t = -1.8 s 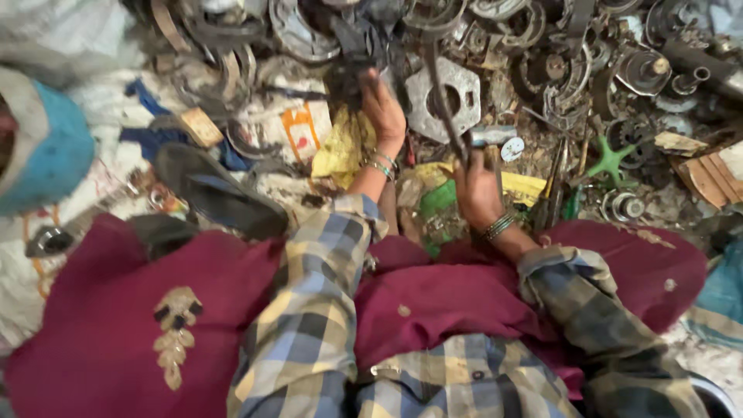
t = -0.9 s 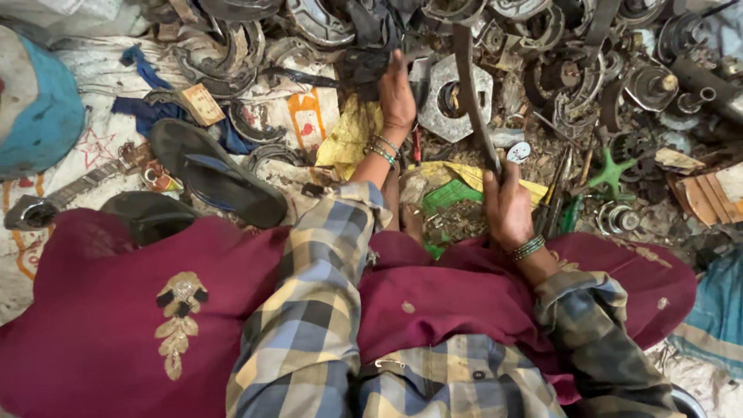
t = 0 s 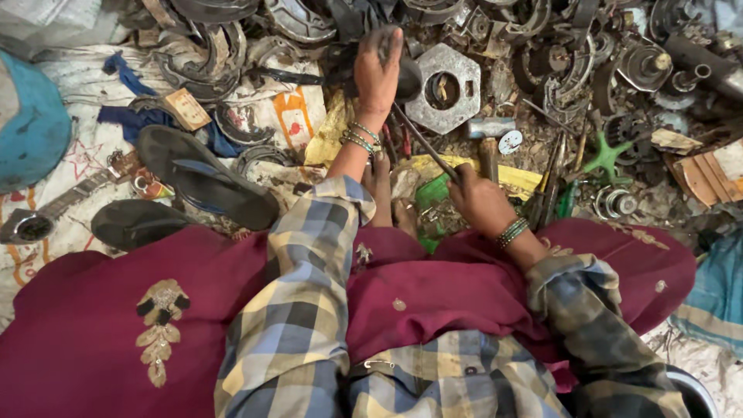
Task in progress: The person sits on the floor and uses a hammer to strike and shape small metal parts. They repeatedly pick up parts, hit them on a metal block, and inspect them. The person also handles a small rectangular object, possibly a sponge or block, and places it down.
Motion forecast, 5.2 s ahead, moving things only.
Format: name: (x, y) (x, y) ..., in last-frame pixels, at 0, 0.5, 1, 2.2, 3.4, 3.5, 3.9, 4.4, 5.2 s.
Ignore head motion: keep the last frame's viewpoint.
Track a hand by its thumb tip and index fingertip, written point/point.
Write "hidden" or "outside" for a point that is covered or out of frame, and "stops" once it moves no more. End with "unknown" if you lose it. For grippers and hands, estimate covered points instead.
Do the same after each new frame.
long curved metal blade: (420, 139) (425, 176) (415, 162) stops
left hand: (400, 26)/(396, 22) (450, 70)/(446, 61) (448, 77)/(446, 72) (456, 66)/(453, 56) outside outside outside (406, 67)/(395, 36) (408, 55)/(397, 40)
right hand: (448, 185)/(462, 170) (442, 194)/(449, 177) (466, 157)/(481, 135) (469, 155)/(475, 140) unknown

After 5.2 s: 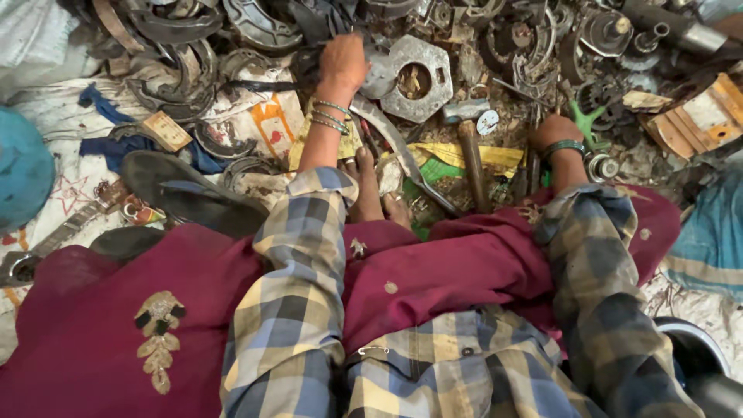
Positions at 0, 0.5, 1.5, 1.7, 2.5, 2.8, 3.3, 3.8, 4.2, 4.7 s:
round shallow metal cup: (374, 74) (381, 44) (381, 40) (379, 37) (382, 45) (382, 39) (400, 53) stops
straight flat metal bar: (532, 157) (543, 162) (455, 139) (447, 155) (473, 41) (441, 82) (421, 95) (416, 101) (454, 75) (472, 75)
left hand: (377, 52)/(365, 38) (384, 35)/(371, 5) (374, 23)/(367, 8) (387, 28)/(371, 16) (375, 35)/(376, 34) (377, 25)/(380, 29) (388, 35)/(392, 37) (380, 41)/(383, 39) (381, 45)/(382, 46) (379, 45)/(384, 47)
right hand: (522, 119)/(538, 122) (554, 109)/(579, 120) (489, 135)/(487, 125) (457, 167)/(463, 150) (463, 73)/(466, 76) (445, 91)/(456, 91) (430, 107)/(440, 100) (423, 104)/(436, 109) (443, 109)/(457, 89) (439, 106)/(458, 96)

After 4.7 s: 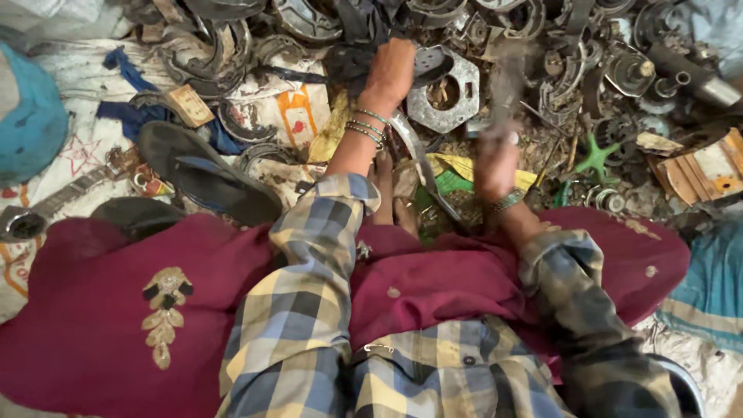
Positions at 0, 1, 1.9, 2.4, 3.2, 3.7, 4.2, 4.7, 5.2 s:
round shallow metal cup: (428, 64) (430, 69) (426, 66) (418, 54) (505, 54) (539, 71) (684, 124) (700, 193) (670, 185)
straight flat metal bar: (504, 95) (448, 117) (474, 100) (468, 106) (468, 171) stops
left hand: (410, 52)/(414, 53) (409, 75)/(407, 79) (410, 75)/(403, 80) (399, 58)/(391, 64) (480, 79)/(458, 98) (508, 127)/(489, 136) (549, 135)/(554, 118) (599, 212)/(665, 206) (609, 214)/(620, 202)
right hand: (463, 120)/(482, 112) (449, 132)/(467, 129) (464, 133)/(482, 125) (468, 133)/(481, 138) (523, 109)/(511, 93) (549, 111)/(543, 100) (684, 176)/(680, 159) (640, 232)/(680, 201) (615, 229)/(666, 199)

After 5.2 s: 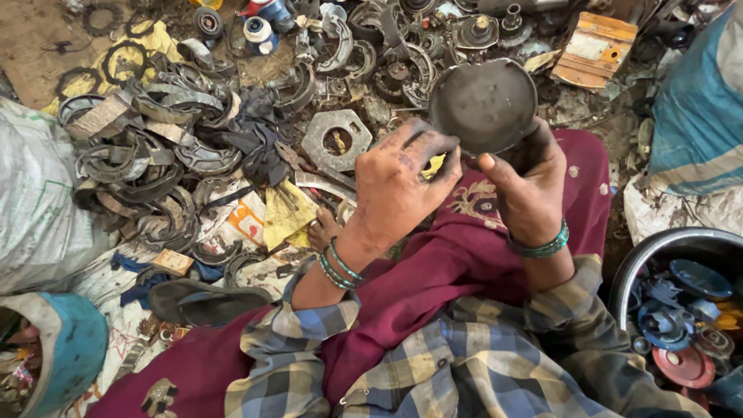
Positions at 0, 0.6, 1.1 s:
round shallow metal cup: (483, 106) (468, 106) (429, 129)
left hand: (456, 154)/(451, 142) (437, 129)/(423, 115) (419, 128)/(428, 77)
right hand: (483, 159)/(504, 114) (478, 151)/(476, 131) (451, 170)/(439, 147)

